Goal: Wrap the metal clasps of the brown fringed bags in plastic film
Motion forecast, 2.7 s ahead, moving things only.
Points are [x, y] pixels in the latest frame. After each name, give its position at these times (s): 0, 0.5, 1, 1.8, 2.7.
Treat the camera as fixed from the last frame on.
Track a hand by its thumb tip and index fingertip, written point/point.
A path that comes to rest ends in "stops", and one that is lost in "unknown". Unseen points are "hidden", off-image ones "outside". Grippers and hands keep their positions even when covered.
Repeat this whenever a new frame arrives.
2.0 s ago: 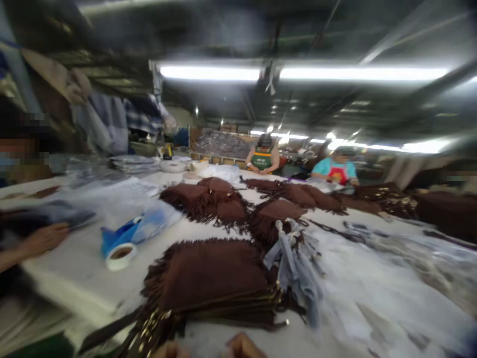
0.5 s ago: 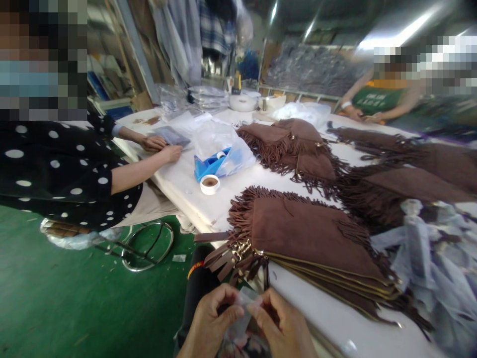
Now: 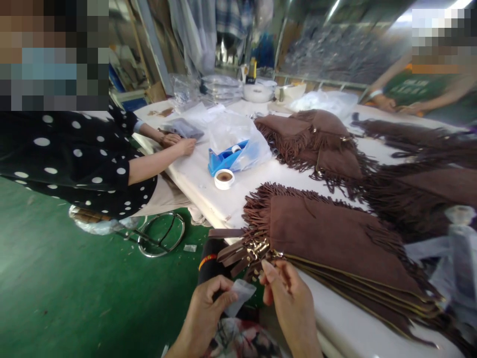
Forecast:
small clear plastic sleeve: [240, 295] [237, 292] [242, 294] [249, 296] [264, 295]
brown zipper pull tab: [266, 272] [255, 274] [259, 273] [261, 278] [269, 271]
left hand: [236, 291]/[235, 299] [231, 288]/[232, 294] [239, 289]/[240, 295] [250, 286]/[249, 292] [264, 278]/[260, 285]
right hand: [265, 262]/[266, 269] [266, 261]/[264, 278] [270, 261]/[269, 279] [267, 264]/[270, 283] [281, 274]/[277, 275]

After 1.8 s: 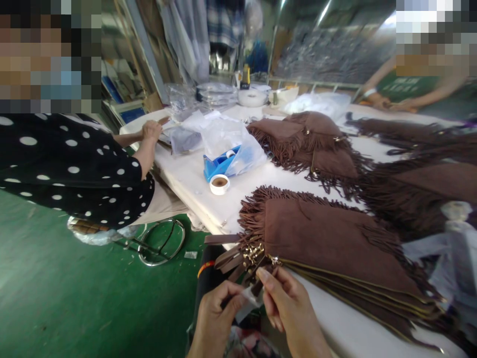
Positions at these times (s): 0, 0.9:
small clear plastic sleeve: [246, 303] [261, 302]
brown zipper pull tab: [259, 284] [266, 276]
left hand: [246, 293]/[246, 299] [260, 284]/[257, 291]
right hand: [262, 270]/[265, 290] [276, 280]/[273, 280]

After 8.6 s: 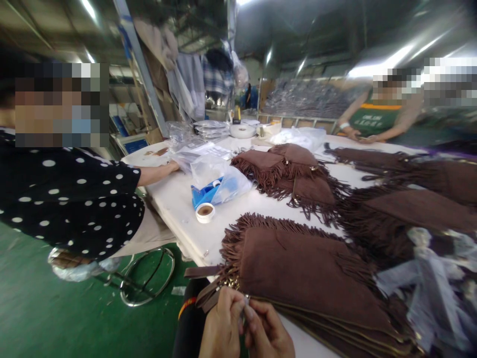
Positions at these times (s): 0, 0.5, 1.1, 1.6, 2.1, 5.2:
small clear plastic sleeve: [244, 309] [247, 308] [245, 310] [244, 312] [238, 320] hidden
left hand: [241, 298]/[243, 311] [243, 311]/[248, 310] [242, 317]/[248, 304] stops

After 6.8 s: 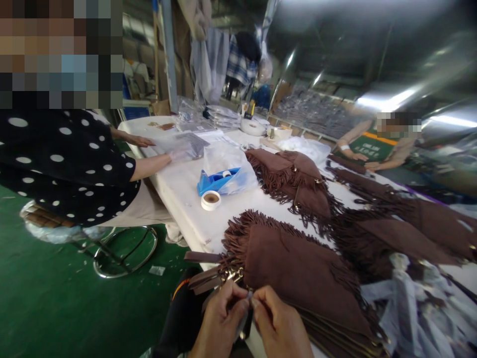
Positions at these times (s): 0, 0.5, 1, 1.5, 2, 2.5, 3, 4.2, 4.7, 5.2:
small clear plastic sleeve: [245, 314] [244, 316] [243, 317] [239, 319] [244, 322] [246, 328] [246, 327] [249, 326] [250, 337] [254, 342]
brown zipper pull tab: [247, 318] hidden hidden hidden [247, 320] [248, 326] [247, 325] [250, 324] [250, 335] [254, 336]
left hand: [249, 299]/[249, 305] [249, 292]/[247, 303] [250, 288]/[246, 299] [249, 288]/[246, 299] [253, 293]/[247, 300] [253, 296]/[249, 302] [252, 294]/[246, 302] [251, 298]/[250, 313] [268, 303]/[261, 320] [267, 299]/[263, 312]
right hand: [256, 300]/[254, 310] [258, 300]/[254, 306] [258, 296]/[253, 301] [258, 296]/[258, 302] [262, 308]/[255, 309] [254, 302]/[249, 297] [254, 298]/[248, 304] unknown

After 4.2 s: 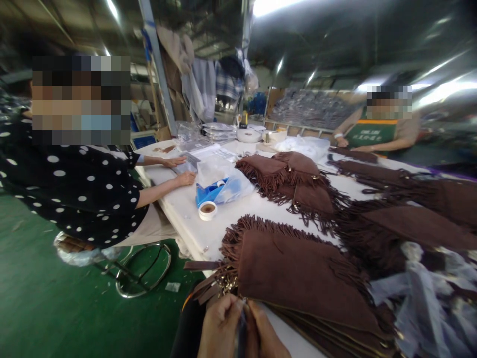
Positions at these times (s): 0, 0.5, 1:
small clear plastic sleeve: [241, 328] [240, 339] [245, 343]
brown zipper pull tab: [242, 326] [240, 336] [245, 337]
left hand: [242, 300]/[244, 316] [254, 303]/[252, 322] [256, 300]/[256, 314]

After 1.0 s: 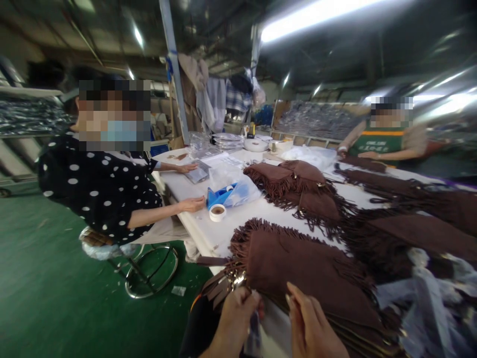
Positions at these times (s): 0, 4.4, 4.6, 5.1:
small clear plastic sleeve: [253, 328] [252, 304] stops
left hand: [263, 290]/[263, 305] outside outside outside

